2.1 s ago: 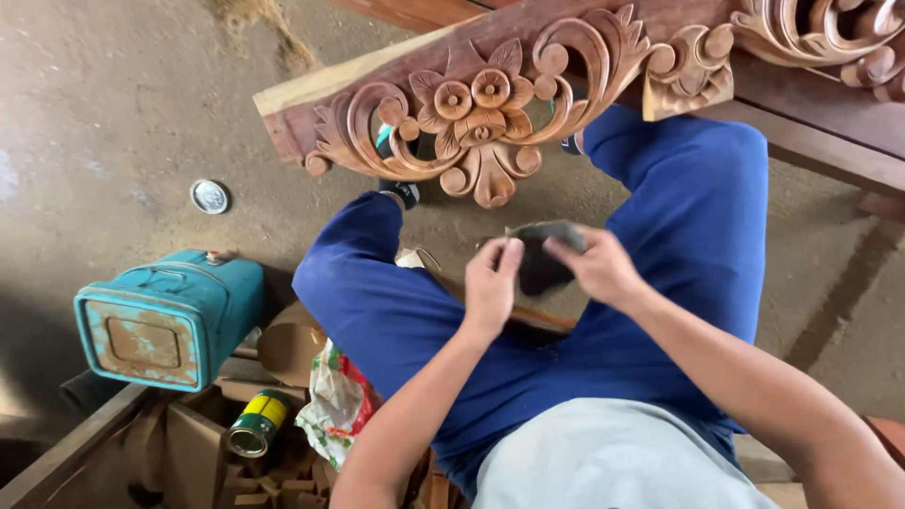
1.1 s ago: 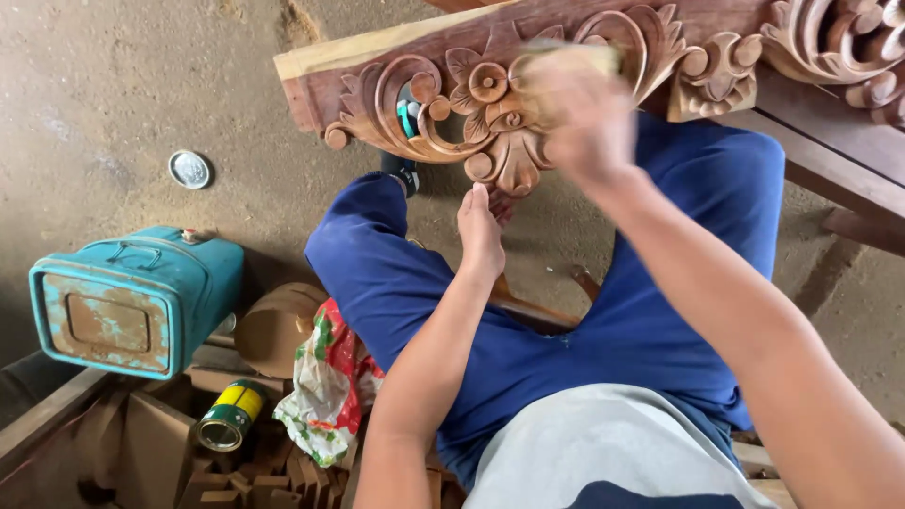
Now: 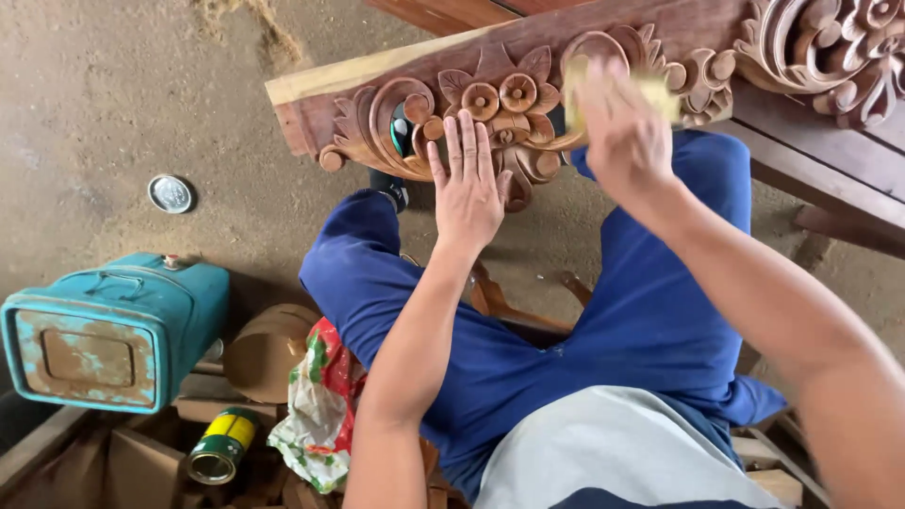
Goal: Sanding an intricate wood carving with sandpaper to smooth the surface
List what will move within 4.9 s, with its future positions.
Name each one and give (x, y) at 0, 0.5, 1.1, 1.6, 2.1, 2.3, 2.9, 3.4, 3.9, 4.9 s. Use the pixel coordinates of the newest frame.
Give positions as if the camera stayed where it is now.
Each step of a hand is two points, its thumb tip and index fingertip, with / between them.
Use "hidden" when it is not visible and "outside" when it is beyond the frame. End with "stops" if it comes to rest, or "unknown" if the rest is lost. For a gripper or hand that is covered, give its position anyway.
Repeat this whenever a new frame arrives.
folded yellow and gray sandpaper: (619, 96) (599, 108) (577, 121) (563, 159) (555, 170) (557, 171) (522, 148) (539, 159) (507, 196) (507, 175)
long floral carved wooden panel: (601, 78) (667, 52) (668, 59) (623, 50) (611, 72) (613, 73) (606, 72) (597, 74) stops
left hand: (512, 170)/(479, 123) (523, 149)/(507, 121) (468, 116)/(467, 105) (383, 103)/(386, 98) (367, 118)/(369, 104) (332, 134)/(329, 120) (298, 150)/(301, 139) (426, 146)/(426, 157) (495, 177)/(497, 167) (479, 165)/(477, 173)
right hand: (590, 101)/(593, 66) (569, 137)/(558, 126) (571, 108)/(584, 122) (540, 116)/(562, 118) (532, 120)/(538, 115) (534, 123)/(538, 120) (488, 179)/(466, 161) (521, 184)/(499, 169) (515, 179)/(496, 173) (501, 168)/(516, 142)

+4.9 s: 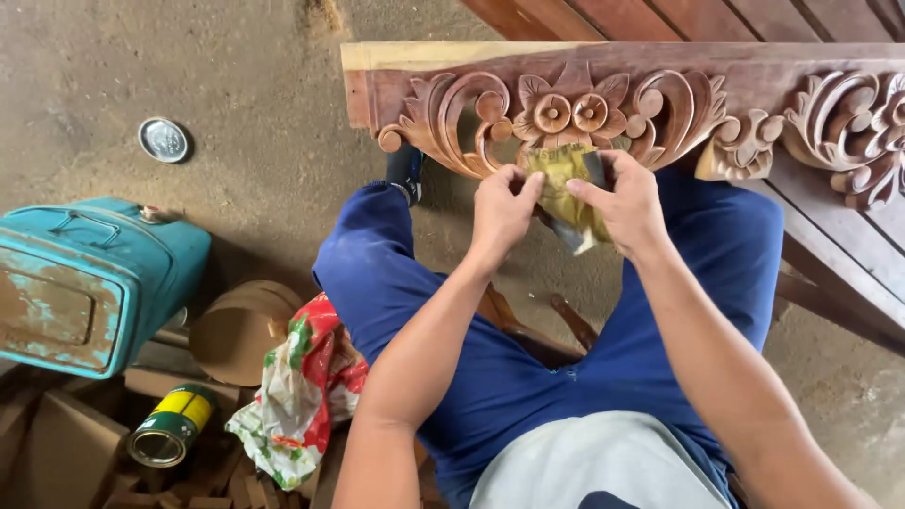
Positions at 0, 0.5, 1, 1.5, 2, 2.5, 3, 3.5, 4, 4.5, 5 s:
folded yellow and gray sandpaper: (570, 192) (530, 140) (516, 122) (566, 178) (536, 174) (631, 237) (612, 170) (598, 161) (613, 111) (628, 119) (661, 178)
long floral carved wooden panel: (665, 110) (673, 104) (674, 103) (680, 108) (688, 107) (699, 110) (695, 104) (676, 88) (685, 87) (688, 94) (694, 96)
left hand: (543, 178)/(537, 185) (525, 147)/(519, 145) (502, 127)/(499, 120) (486, 129)/(483, 113) (509, 136)/(510, 119) (586, 235)/(593, 196) (473, 121)/(478, 116) (420, 95)/(413, 86) (501, 100)/(502, 97) (544, 127)/(540, 124) (627, 191)/(613, 195)
right hand: (566, 184)/(585, 161) (542, 157)/(535, 130) (536, 131)/(533, 98) (599, 167)/(575, 147) (567, 181)/(544, 150) (640, 213)/(644, 201) (599, 154)/(608, 144) (588, 144)/(593, 145) (601, 90)/(610, 98) (608, 101)/(618, 107) (670, 156)/(647, 143)

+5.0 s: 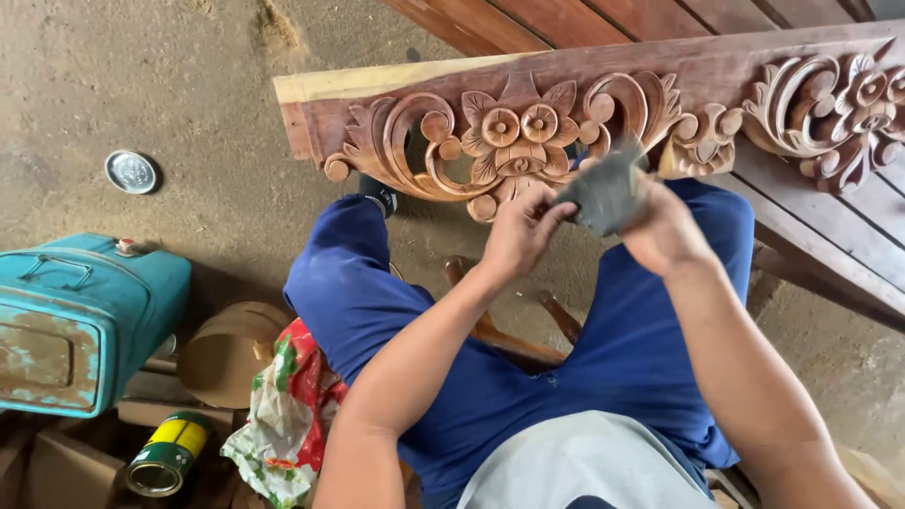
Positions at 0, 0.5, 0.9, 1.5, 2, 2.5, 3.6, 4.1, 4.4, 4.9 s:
folded yellow and gray sandpaper: (605, 194) (520, 108) (491, 135) (515, 134) (565, 133) (584, 113) (624, 153) (673, 198) (621, 226) (737, 194)
long floral carved wooden panel: (629, 110) (614, 116) (606, 109) (607, 123) (617, 115) (643, 122) (677, 116) (714, 124) (740, 128) (784, 111)
left hand: (574, 208)/(562, 212) (415, 141)/(421, 135) (387, 137)/(390, 129) (399, 139)/(393, 132) (465, 157)/(443, 114) (510, 176)/(464, 123) (565, 219)/(576, 163) (556, 187)/(524, 138) (610, 213)/(610, 166) (585, 241)/(567, 186)
right hand: (610, 173)/(589, 159) (546, 121)/(557, 91) (522, 150)/(486, 108) (542, 126)/(508, 111) (578, 153)/(571, 110) (618, 147)/(598, 76) (635, 166)/(647, 121) (703, 194)/(717, 162) (625, 240)/(610, 229) (745, 212)/(745, 179)

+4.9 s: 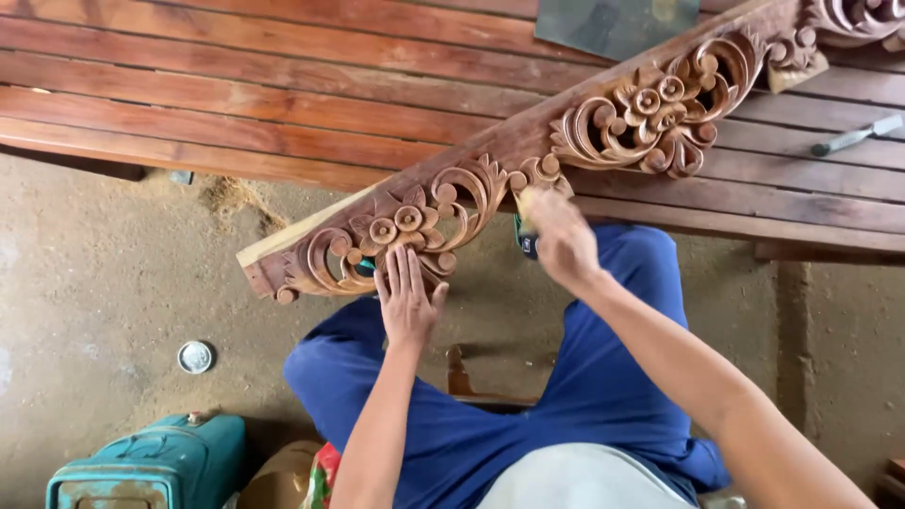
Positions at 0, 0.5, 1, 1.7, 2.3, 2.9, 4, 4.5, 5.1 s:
folded yellow and gray sandpaper: (527, 212) (479, 240) (590, 293) (604, 136) (733, 155) (882, 147) (689, 95) (691, 57) (685, 50)
long floral carved wooden panel: (523, 153) (517, 155) (502, 166) (551, 109) (673, 82) (774, 48) (623, 90) (617, 82) (609, 96)
left hand: (448, 284)/(411, 252) (392, 267)/(395, 273) (339, 278)/(351, 273) (537, 123)/(522, 100) (708, 160)/(731, 99) (739, 101)/(738, 59) (594, 65)/(578, 64) (595, 62)/(579, 64) (592, 63)/(574, 69)
right hand: (545, 222)/(523, 201) (485, 260)/(466, 237) (594, 306)/(587, 285) (574, 149)/(560, 130) (761, 140)/(751, 139) outside/(897, 134) (675, 99)/(663, 82) (662, 79)/(653, 59) (657, 79)/(644, 57)

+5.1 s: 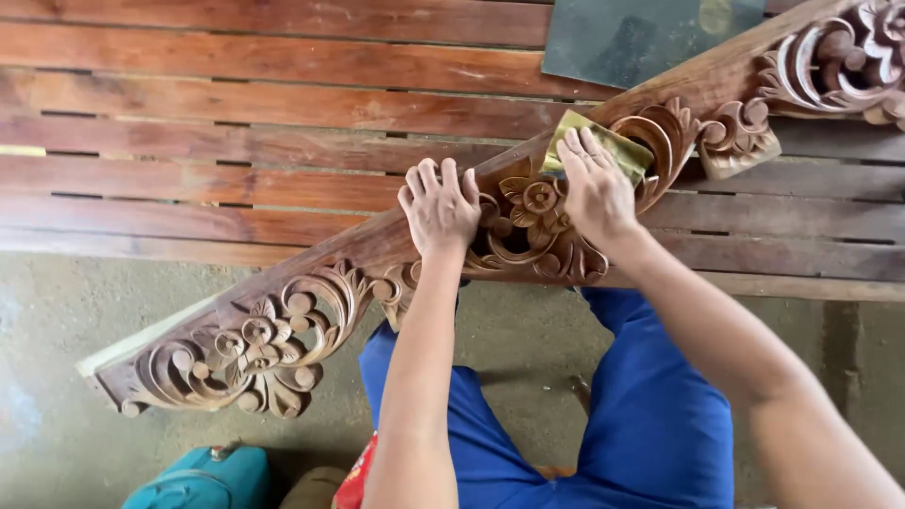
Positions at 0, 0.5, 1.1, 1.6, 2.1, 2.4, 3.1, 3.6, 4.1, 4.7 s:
folded yellow and gray sandpaper: (600, 150) (559, 176) (606, 139) (550, 202) (544, 209) (588, 202) (606, 237) (577, 319) (517, 260) (536, 216)
long floral carved wooden panel: (495, 212) (494, 209) (504, 215) (500, 213) (485, 211) (488, 212) (504, 213) (546, 221) (546, 221) (543, 211)
left hand: (471, 172)/(450, 177) (468, 171)/(449, 170) (463, 174)/(447, 175) (454, 170)/(448, 174) (455, 172)/(448, 176) (454, 172)/(447, 175) (459, 175)/(452, 180) (564, 314)/(570, 322) (558, 269)/(567, 231) (567, 237)/(585, 206)
right hand: (565, 181)/(548, 155) (546, 187)/(533, 159) (567, 151)/(544, 161) (537, 211)/(528, 178) (536, 235)/(518, 208) (581, 232)/(560, 216) (584, 268)/(567, 240) (635, 339)/(634, 322) (856, 258)/(869, 232) (679, 185)/(699, 151)

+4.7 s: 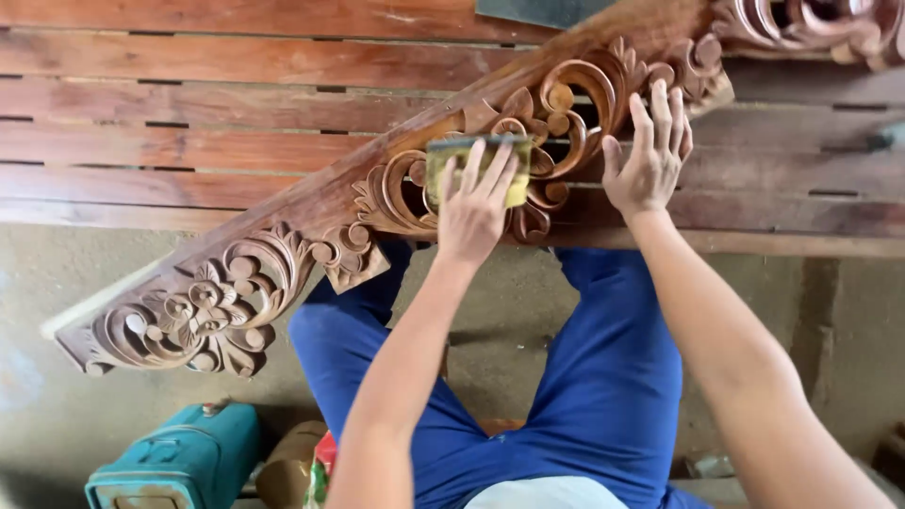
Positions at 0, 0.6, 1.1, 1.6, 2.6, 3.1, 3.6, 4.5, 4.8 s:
folded yellow and gray sandpaper: (478, 170) (484, 164) (468, 183) (442, 195) (455, 131) (444, 136) (457, 204) (454, 224) (454, 225)
long floral carved wooden panel: (460, 163) (433, 160) (427, 168) (426, 166) (414, 147) (418, 177) (424, 177) (425, 193) (436, 176)
left hand: (502, 191)/(517, 157) (492, 185)/(518, 155) (484, 207)/(494, 173) (493, 211)/(474, 174) outside (455, 173)/(471, 139) (470, 238)/(487, 211) (475, 232)/(491, 209) (481, 239)/(504, 213)
right hand: (609, 132)/(633, 94) (602, 137)/(630, 100) (600, 132)/(627, 96) (597, 129)/(618, 91) (588, 114)/(617, 79) (596, 136)/(622, 100) (602, 137)/(627, 101) (605, 141)/(628, 103) (612, 135)/(637, 99)

